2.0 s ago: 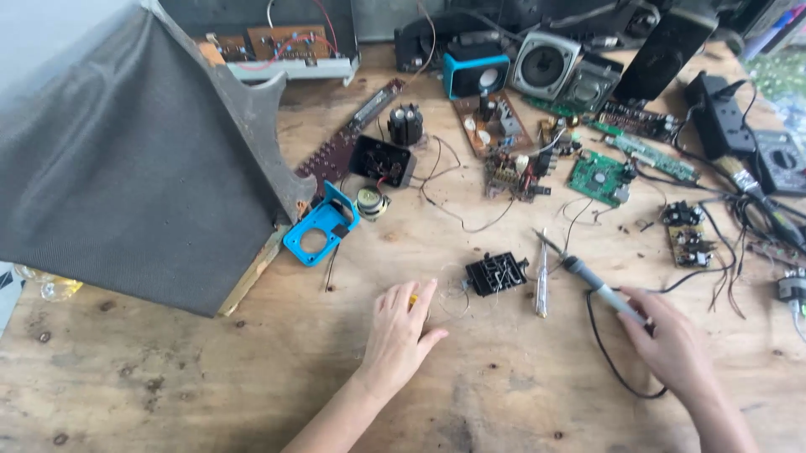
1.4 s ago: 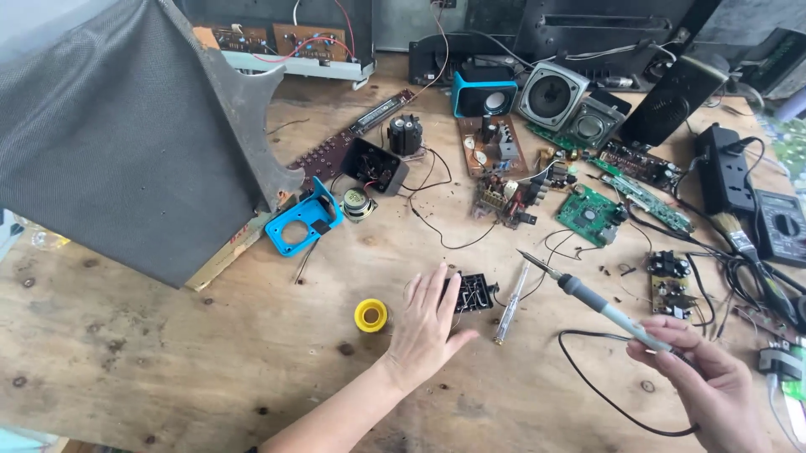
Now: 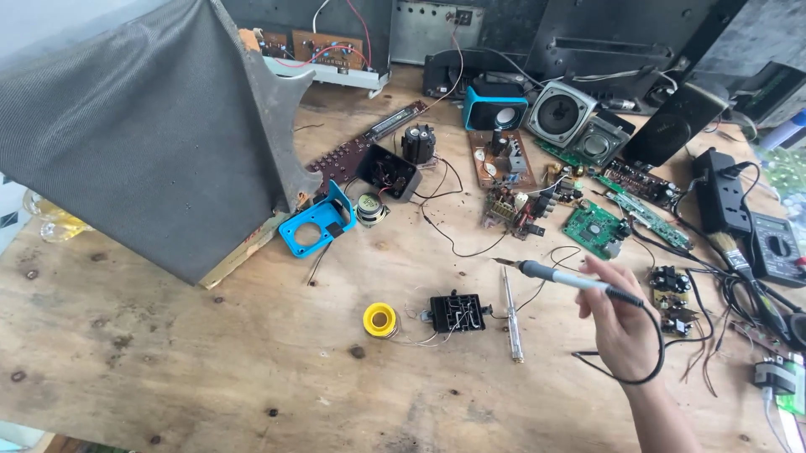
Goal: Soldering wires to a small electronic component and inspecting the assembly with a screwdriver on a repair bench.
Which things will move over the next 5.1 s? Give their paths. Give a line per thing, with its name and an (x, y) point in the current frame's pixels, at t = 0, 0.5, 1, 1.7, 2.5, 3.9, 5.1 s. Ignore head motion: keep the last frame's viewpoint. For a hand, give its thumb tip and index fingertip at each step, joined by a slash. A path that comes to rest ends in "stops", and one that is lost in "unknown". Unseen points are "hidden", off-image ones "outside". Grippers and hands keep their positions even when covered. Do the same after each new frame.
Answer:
grey soldering iron: (564, 278) (573, 281) (574, 313) stops
right hand: (591, 285)/(584, 257) (566, 261)/(547, 259) (571, 297)/(554, 305) (568, 295)/(560, 311) stops

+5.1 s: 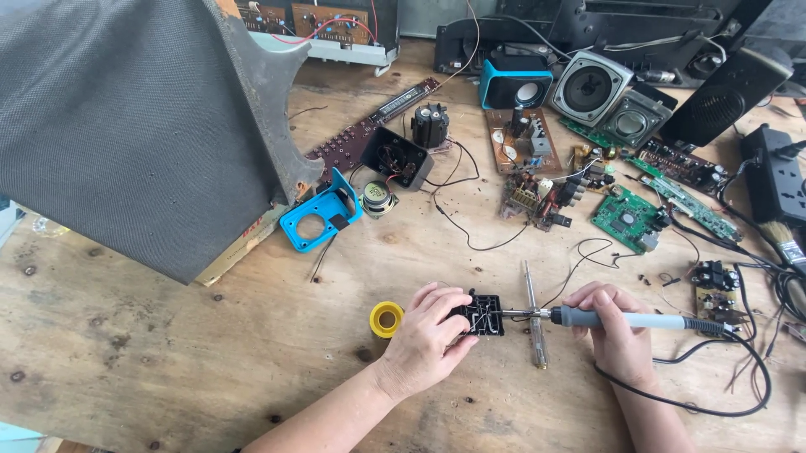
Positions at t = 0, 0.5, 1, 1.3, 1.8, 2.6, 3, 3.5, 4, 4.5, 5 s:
grey soldering iron: (609, 320) (611, 321) (610, 318) (622, 309) (604, 313) (607, 313) (619, 321) (620, 321) (611, 318) (605, 312) (598, 308)
small black electronic component: (479, 315) (478, 317) (477, 318) (455, 314) stops
clear-handled tester screwdriver: (535, 320) (535, 320) (535, 320) (519, 327) (513, 319) stops
left hand: (475, 333)/(460, 334) (474, 336)/(460, 335) (466, 337)/(454, 337) (442, 336)/(429, 336) (440, 331)/(428, 330) (441, 331)/(430, 328) (446, 332)/(438, 321) (451, 349)/(438, 313) (453, 356)/(437, 311) stops
right hand: (598, 294)/(586, 314) (595, 296)/(583, 316) (591, 294)/(580, 313) (608, 284)/(593, 305) (595, 291)/(579, 309) (604, 291)/(583, 307) (618, 300)/(590, 312) (619, 301)/(592, 312) (612, 296)/(584, 309) (605, 298)/(578, 306) (596, 296)/(567, 300)

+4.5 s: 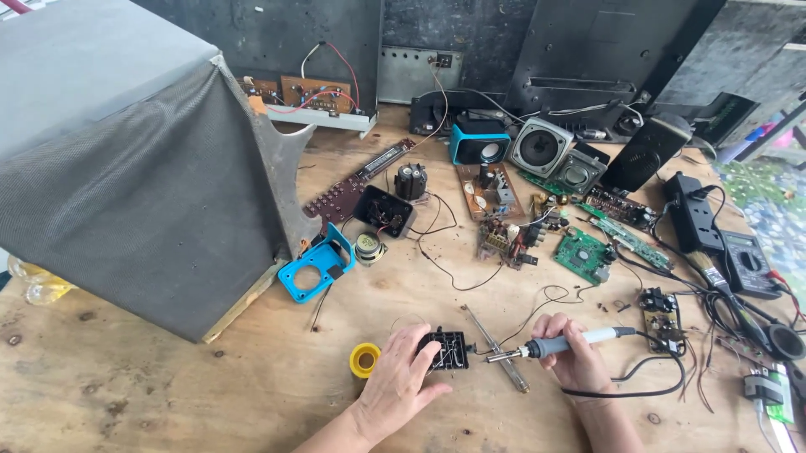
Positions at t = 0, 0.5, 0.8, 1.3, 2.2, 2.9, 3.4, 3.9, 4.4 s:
grey soldering iron: (573, 341) (566, 338) (566, 342) (568, 343) (568, 344) (565, 345) (560, 344) (550, 343) (551, 344)
left hand: (450, 391)/(436, 349) (446, 388)/(433, 347) (449, 393)/(425, 346) (448, 390)/(423, 344) (447, 388)/(424, 339) (447, 386)/(424, 336) (450, 381)/(423, 337) (440, 371)/(422, 365) (440, 371)/(422, 367)
right hand: (571, 328)/(550, 337) (564, 328)/(541, 332) (561, 332)/(541, 336) (564, 333)/(543, 337) (564, 331)/(542, 337) (563, 330)/(543, 336) (556, 333)/(536, 337) (541, 335)/(525, 340) (539, 333)/(524, 340)

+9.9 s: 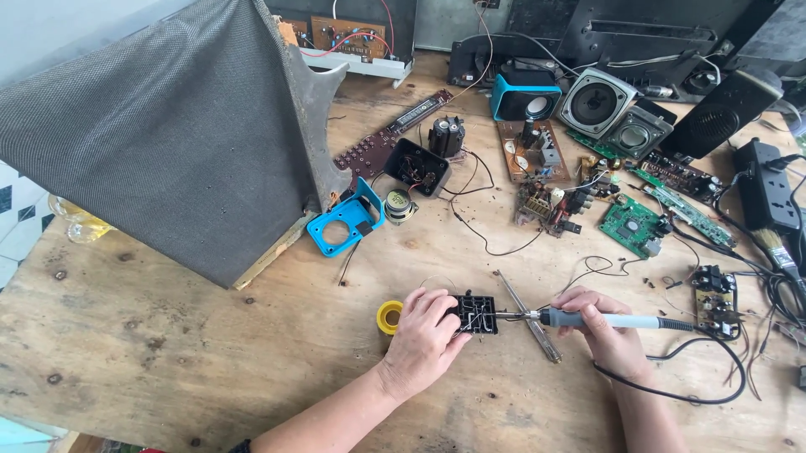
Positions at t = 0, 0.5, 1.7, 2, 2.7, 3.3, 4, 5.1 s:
left hand: (467, 332)/(452, 331) (466, 333)/(453, 330) (467, 335)/(453, 329) (473, 337)/(456, 301) (469, 335)/(460, 298) (468, 335)/(459, 301) (467, 337)/(448, 333) (460, 317)/(446, 321)

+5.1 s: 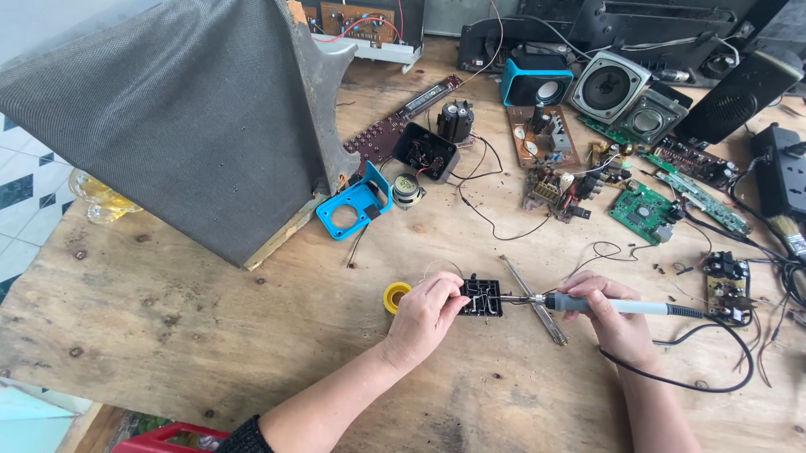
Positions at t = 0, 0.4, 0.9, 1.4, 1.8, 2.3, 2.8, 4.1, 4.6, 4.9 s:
grey soldering iron: (598, 305) (598, 306) (679, 304) (754, 313) (788, 317) (778, 308) stops
yellow solder wire spool: (397, 297) (397, 297) (397, 297) (397, 297) (397, 297) (397, 297) (397, 297) (397, 297) (395, 300) (375, 298)
left hand: (466, 297)/(453, 301) (467, 298)/(454, 302) (468, 300)/(454, 305) (469, 301)/(454, 308) (466, 303)/(453, 309) (468, 301)/(454, 308) (464, 301)/(449, 307) (392, 260)/(391, 265) (407, 314)/(396, 285) (379, 313)/(378, 292)
right hand: (593, 288)/(571, 294) (590, 289)/(569, 293) (645, 286)/(624, 282) outside (798, 323)/(759, 281) (805, 304)/(787, 298) (517, 361)/(525, 293) (490, 317)/(510, 258) (530, 303)/(550, 253) (577, 279)/(586, 254)

